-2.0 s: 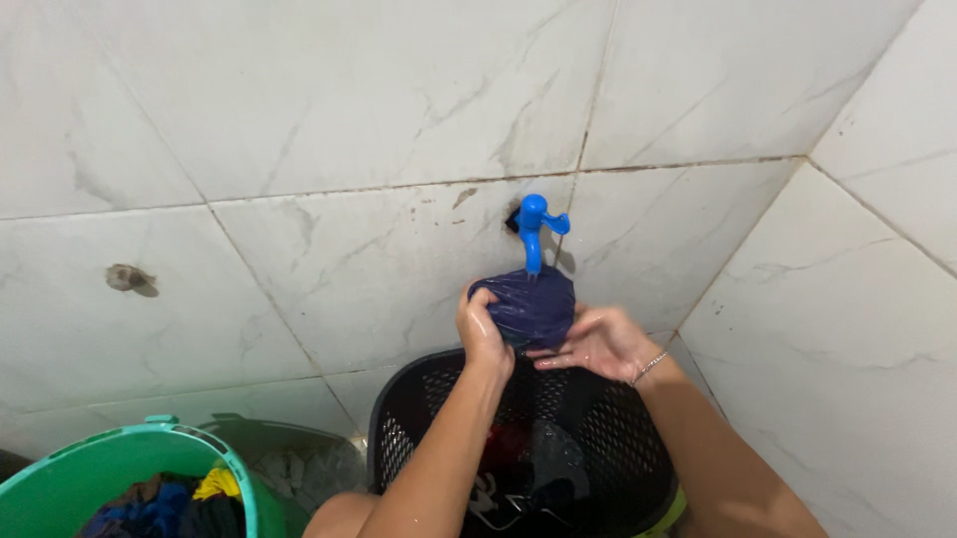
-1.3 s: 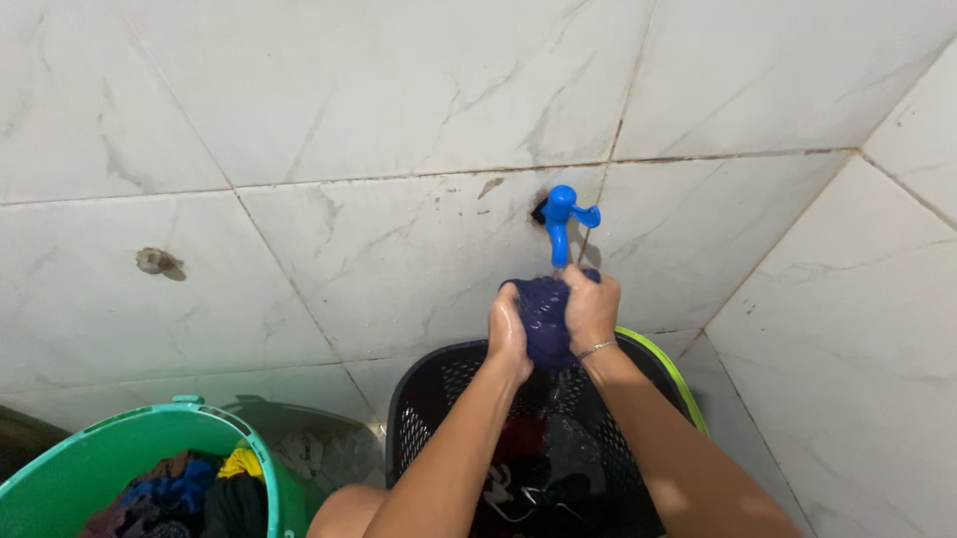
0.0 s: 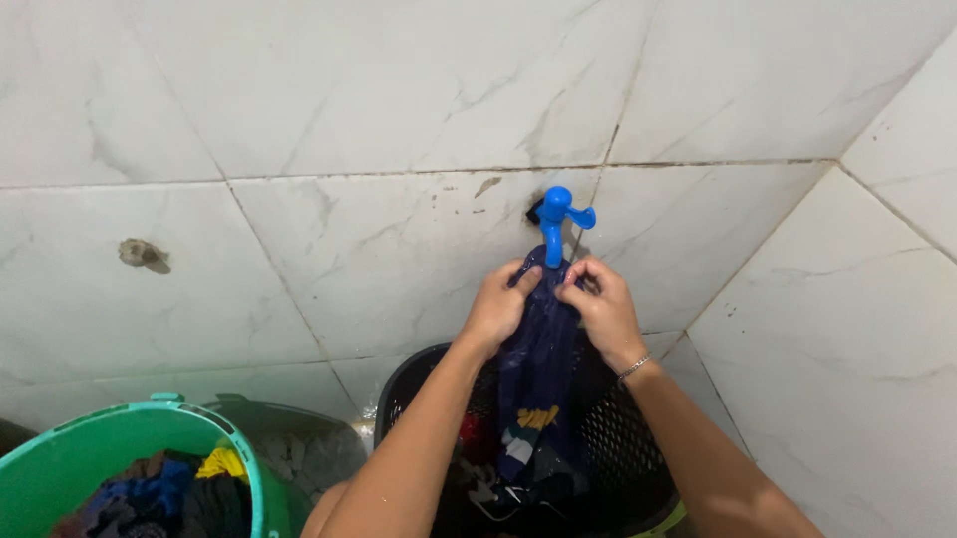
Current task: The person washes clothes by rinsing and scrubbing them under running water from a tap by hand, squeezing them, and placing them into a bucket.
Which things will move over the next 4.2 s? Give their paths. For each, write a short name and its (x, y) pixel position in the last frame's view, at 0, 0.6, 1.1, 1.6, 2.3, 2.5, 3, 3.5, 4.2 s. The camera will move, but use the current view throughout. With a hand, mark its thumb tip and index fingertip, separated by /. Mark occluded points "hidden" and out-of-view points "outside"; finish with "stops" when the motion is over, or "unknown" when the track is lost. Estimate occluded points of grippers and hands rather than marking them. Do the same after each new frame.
navy blue shorts with yellow print: (538, 359) (539, 358) (533, 362) (549, 342) (586, 326) (584, 321) (528, 348) (508, 355) (515, 347)
left hand: (538, 272)/(545, 276) (546, 319)/(553, 293) (564, 316)/(538, 293) (550, 296)/(535, 289) (541, 340)/(537, 318) (528, 312)/(519, 298) (479, 304)/(458, 285) (430, 304)/(429, 280) (466, 306)/(475, 298)
right hand: (555, 292)/(566, 287) (568, 283)/(570, 288) (565, 275)/(552, 292) (590, 256)/(575, 282) (659, 229)/(651, 235) (680, 227)/(675, 229) (641, 282)/(637, 266) (594, 334)/(592, 319) (608, 282)/(600, 268)

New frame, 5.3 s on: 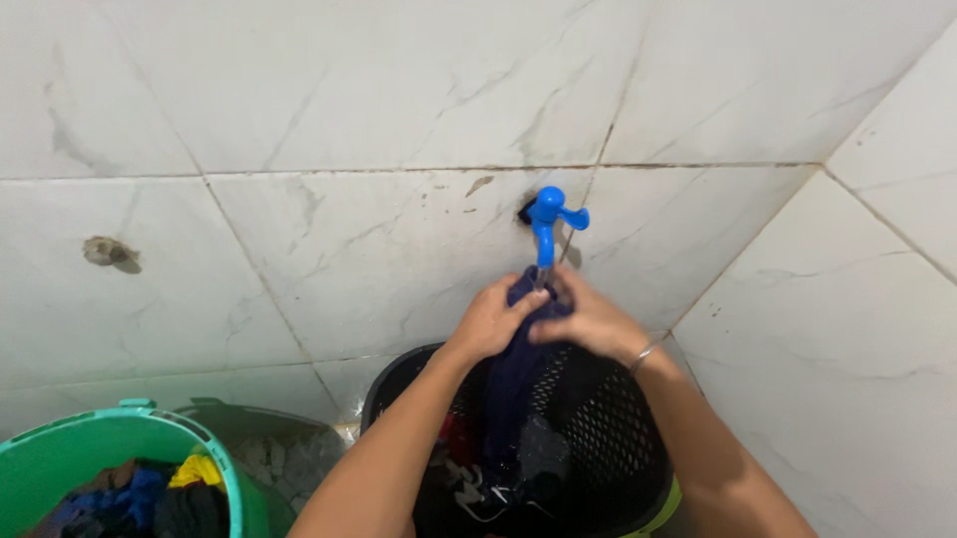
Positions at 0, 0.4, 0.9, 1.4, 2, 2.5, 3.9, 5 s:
navy blue shorts with yellow print: (517, 363) (519, 349) (521, 346) (553, 302) (616, 325) (547, 340) (533, 326) (542, 322)
left hand: (543, 294)/(529, 287) (541, 282)/(530, 286) (522, 277)/(539, 287) (543, 370)/(529, 297) (553, 372)/(536, 340) (551, 309)/(559, 290) (501, 302)/(502, 287) (513, 307)/(547, 312)
right hand: (539, 324)/(540, 279) (547, 326)/(554, 297) (520, 321)/(524, 289) (563, 288)/(575, 273) (742, 293)/(751, 278) (597, 366)/(623, 355) (592, 347)/(565, 311) (563, 287)/(566, 293)

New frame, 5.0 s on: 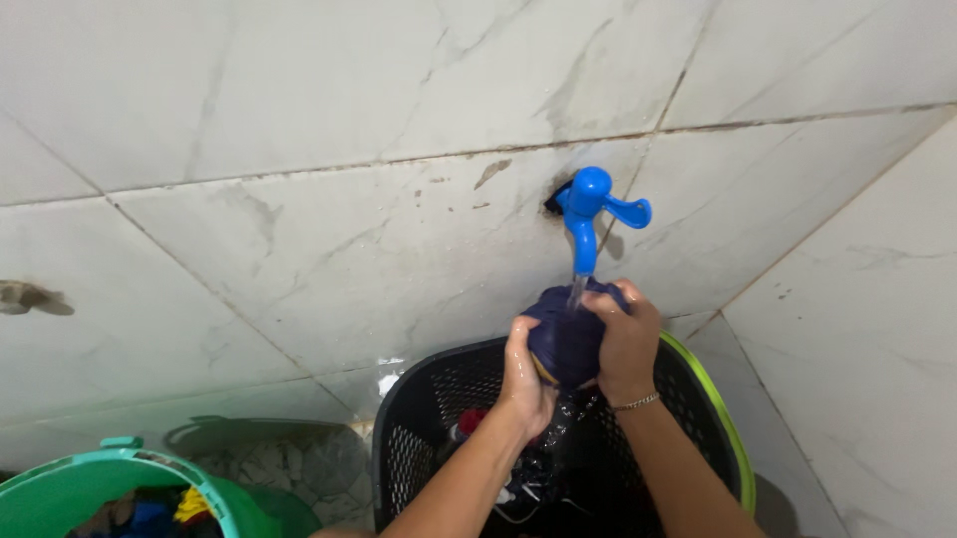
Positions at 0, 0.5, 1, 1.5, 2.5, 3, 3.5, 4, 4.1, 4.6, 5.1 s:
navy blue shorts with yellow print: (568, 335) (554, 336) (570, 345) (563, 341) (554, 343) (576, 333) (563, 331) (533, 335) (532, 338) (551, 341) (568, 334)
left hand: (532, 317)/(573, 318) (528, 336)/(524, 309) (561, 373)/(552, 283) (551, 351)/(534, 328) (524, 310)/(545, 317) (560, 336)/(545, 320) (533, 319)/(528, 293) (490, 323)/(511, 308) (489, 326)/(503, 305) (518, 336)/(519, 304) (546, 339)/(542, 310)
right hand: (595, 292)/(599, 299) (603, 320)/(595, 306) (602, 315)/(585, 314) (604, 305)/(592, 302) (561, 312)/(580, 314) (609, 282)/(558, 299) (601, 273)/(582, 281) (562, 291)/(552, 299) (559, 293)/(549, 301) (591, 287)/(571, 291) (596, 286)/(580, 293)

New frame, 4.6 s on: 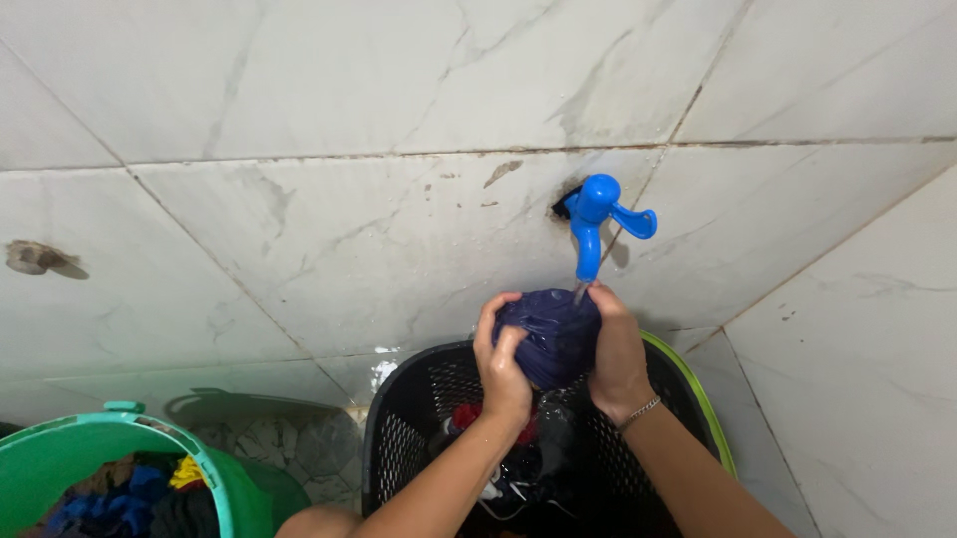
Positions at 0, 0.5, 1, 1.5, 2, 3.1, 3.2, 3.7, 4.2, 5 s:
navy blue shorts with yellow print: (550, 338) (568, 332) (543, 333) (551, 330) (550, 350) (573, 331) (567, 335) (541, 316) (551, 334) (528, 385)
left hand: (519, 330)/(522, 300) (545, 335)/(544, 306) (512, 300)/(538, 305) (515, 287)/(544, 293) (492, 287)/(544, 291) (540, 332)/(538, 294) (527, 324)/(528, 288) (494, 304)/(528, 295) (509, 304)/(531, 304) (507, 328)/(511, 352)
right hand: (594, 288)/(574, 290) (598, 287)/(583, 292) (564, 289)/(572, 299) (567, 289)/(579, 287) (565, 408)/(548, 381) (591, 291)/(580, 293) (577, 300)/(578, 301) (574, 269)/(569, 268) (571, 288)/(573, 298) (514, 394)/(537, 388)

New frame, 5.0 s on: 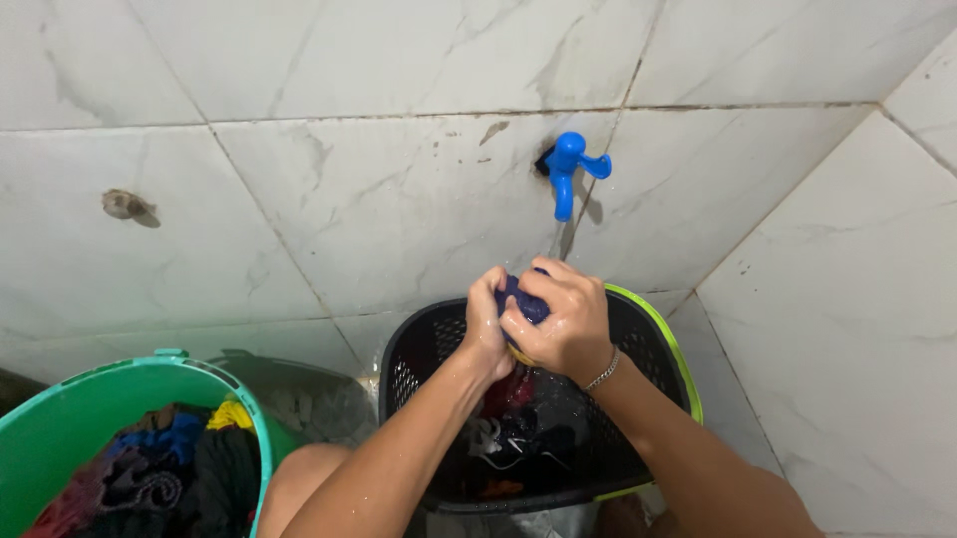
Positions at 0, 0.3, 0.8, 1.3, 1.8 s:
navy blue shorts with yellow print: (523, 309) (519, 312) (506, 308) (240, 354) (109, 477)
left hand: (507, 274)/(510, 292) (508, 274)/(513, 293) (487, 264)/(511, 273) (169, 355)/(176, 314) (60, 519)/(66, 490)
right hand: (510, 302)/(527, 297) (506, 311)/(519, 303) (500, 277)/(520, 271) (249, 282)/(278, 276) (18, 427)/(73, 384)

